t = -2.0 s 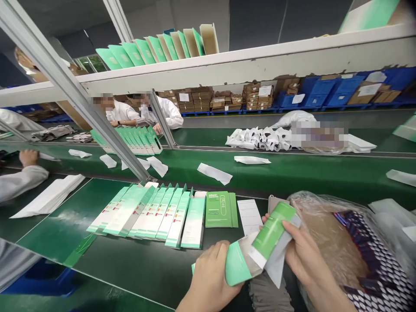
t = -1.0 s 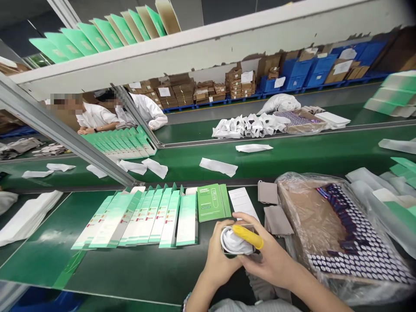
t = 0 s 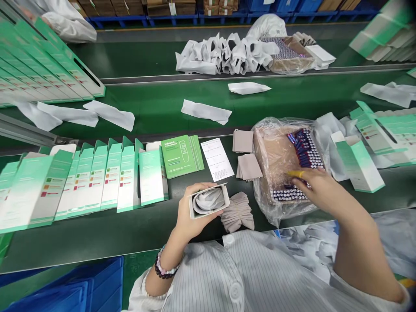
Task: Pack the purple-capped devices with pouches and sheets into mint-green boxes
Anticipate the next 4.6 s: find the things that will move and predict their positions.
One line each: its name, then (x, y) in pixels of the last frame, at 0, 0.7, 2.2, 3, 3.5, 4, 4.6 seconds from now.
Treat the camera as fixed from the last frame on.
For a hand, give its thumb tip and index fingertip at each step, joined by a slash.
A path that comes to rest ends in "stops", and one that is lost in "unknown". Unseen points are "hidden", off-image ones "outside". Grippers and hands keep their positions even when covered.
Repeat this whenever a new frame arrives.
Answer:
mint-green box: (209, 202) (210, 203) (206, 206) (205, 210) (204, 214) (245, 98) (250, 90)
purple batteries: hidden (206, 216) (206, 203) hidden hidden hidden hidden
left hand: (221, 209)/(207, 188) (221, 211)/(209, 189) (198, 208)/(198, 189) (206, 221)/(203, 217) (200, 223)/(207, 220) (134, 197)/(116, 182) outside
right hand: (293, 180)/(287, 177) (238, 212)/(227, 207) (215, 199)/(209, 183) (221, 215)/(210, 207) (215, 240)/(205, 218) (257, 97)/(261, 95) (254, 97)/(257, 93)

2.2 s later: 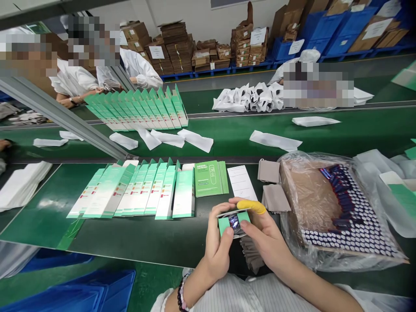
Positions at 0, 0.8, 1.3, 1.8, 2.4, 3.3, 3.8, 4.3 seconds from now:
mint-green box: (234, 225) (233, 228) (232, 231) (272, 132) (276, 126) (292, 119) stops
row of open mint-green boxes: (138, 110) (138, 110) (138, 110) (138, 110) (138, 110) (138, 110) (189, 100) (202, 104)
left hand: (226, 226)/(227, 209) (232, 241)/(230, 236) (226, 242)/(233, 239) (173, 207)/(165, 192) (91, 199)/(67, 193) (60, 180)/(66, 185) (142, 111)/(140, 108) (162, 109)/(160, 106)
right hand: (242, 221)/(237, 205) (247, 238)/(237, 227) (242, 260)/(232, 237) (283, 132)/(287, 131) (281, 132)/(283, 128) (267, 143)/(268, 138) (242, 107)/(245, 104) unknown

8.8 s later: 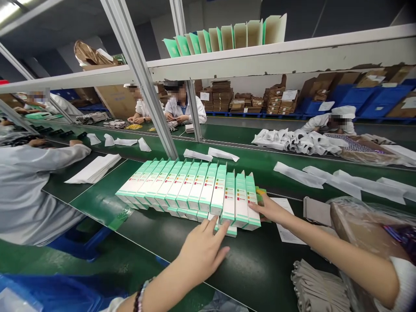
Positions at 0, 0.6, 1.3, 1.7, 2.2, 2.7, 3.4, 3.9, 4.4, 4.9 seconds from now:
row of open mint-green boxes: (185, 187) (175, 182) stops
mint-green box: (229, 196) (252, 196) (266, 201) (229, 196) (233, 204) (232, 204) (223, 193) (216, 192) stops
pair of mint-green boxes: (247, 200) (270, 200) (281, 217) (273, 208) (286, 218) (297, 225) (319, 245) (309, 246) (305, 249) (302, 249)
left hand: (225, 245)/(228, 223) (264, 245)/(275, 229) (269, 240)/(278, 241) (232, 235)/(243, 232) (234, 235)/(245, 231) (261, 233)/(268, 219) (224, 214)/(222, 205) (221, 215)/(210, 206) (219, 212)/(215, 205) (243, 228)/(244, 216)
right hand: (248, 202)/(251, 191) (276, 206)/(273, 203) (284, 214)/(278, 203) (288, 212)/(278, 205) (300, 222)/(285, 219) (315, 229)/(297, 221) (345, 253)/(316, 240) (331, 252)/(304, 241) (327, 253)/(300, 243) (322, 251)/(297, 242)

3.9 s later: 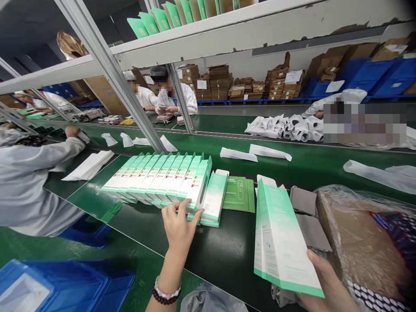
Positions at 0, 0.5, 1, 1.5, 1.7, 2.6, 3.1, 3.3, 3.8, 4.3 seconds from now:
pair of mint-green boxes: (285, 238) (281, 240) (279, 240) (281, 237) (268, 218) (214, 182) stops
green leaflet: hidden hidden hidden hidden hidden (237, 193) (242, 262) (250, 266) (251, 269) (250, 244)
white printed sheet: (263, 211) (263, 211) (263, 211) (263, 211) (263, 211) (263, 211) (263, 211) (275, 209) stops
left hand: (200, 208)/(190, 201) (199, 206)/(194, 199) (222, 221)/(222, 210) (220, 213)/(230, 205) (226, 225)/(234, 207) (221, 269)/(227, 272) (238, 249)/(253, 250) (247, 266)/(250, 251) (252, 270)/(256, 253) (251, 242)/(254, 229)
right hand: (303, 245)/(282, 232) (299, 245)/(279, 235) (295, 243)/(277, 233) (297, 242)/(281, 235) (282, 223)/(270, 215) (236, 205)/(233, 196) (260, 288)/(255, 280) (276, 239)/(269, 226) (278, 226)/(269, 216) (282, 222)/(277, 209)

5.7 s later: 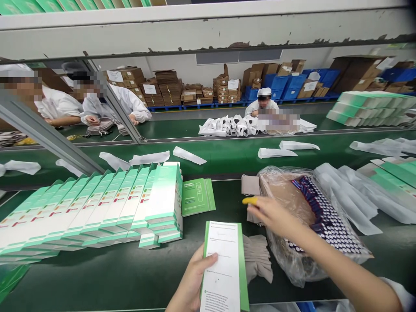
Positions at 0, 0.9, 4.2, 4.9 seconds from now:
green leaflet: (241, 264) (233, 248) outside (247, 257)
white printed sheet: (221, 266) (216, 254) hidden (252, 256)
flat grey square pad: (255, 214) (265, 225) hidden hidden
device in white sleeve: hidden hidden (312, 275) (275, 282)
left hand: (221, 254)/(220, 241) (216, 243)/(210, 228) outside/(322, 311) (265, 264)/(256, 250)
right hand: (249, 211)/(244, 207) (260, 215)/(256, 205) (333, 259)/(296, 228) (267, 252)/(263, 233)

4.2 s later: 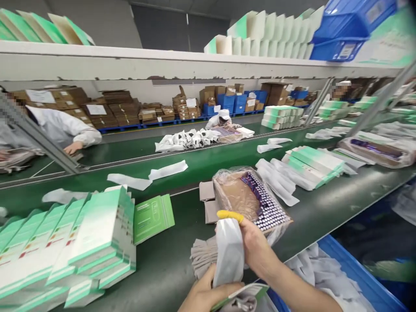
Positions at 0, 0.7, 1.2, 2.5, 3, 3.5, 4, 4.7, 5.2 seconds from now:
green leaflet: (250, 291) (192, 262) (214, 272) (225, 193) (205, 195) (163, 252) (125, 279) (153, 258) (159, 257)
device in white sleeve: (229, 252) (216, 275) (216, 273) (234, 196) (212, 201) (175, 242) (135, 277) (166, 252) (167, 252)
mint-green box: hidden hidden hidden (169, 241) (178, 252) (166, 262) (138, 275) (164, 252) (168, 251)
purple batteries: hidden hidden hidden hidden hidden hidden hidden (245, 219) (158, 251)
left hand: (246, 303)/(247, 282) (207, 261)/(206, 253) (234, 291)/(208, 254) (135, 292)/(147, 249) (158, 287)/(156, 284) (172, 263)/(151, 244) (151, 290)/(146, 253) (175, 257)/(167, 238) (182, 255)/(172, 237)
right hand: (238, 232)/(223, 218) (206, 249)/(203, 232) (214, 269)/(214, 229) (229, 176)/(230, 169) (205, 186)/(211, 175) (166, 252)/(163, 220) (131, 299)/(131, 274) (243, 215)/(238, 209) (174, 258)/(164, 260)

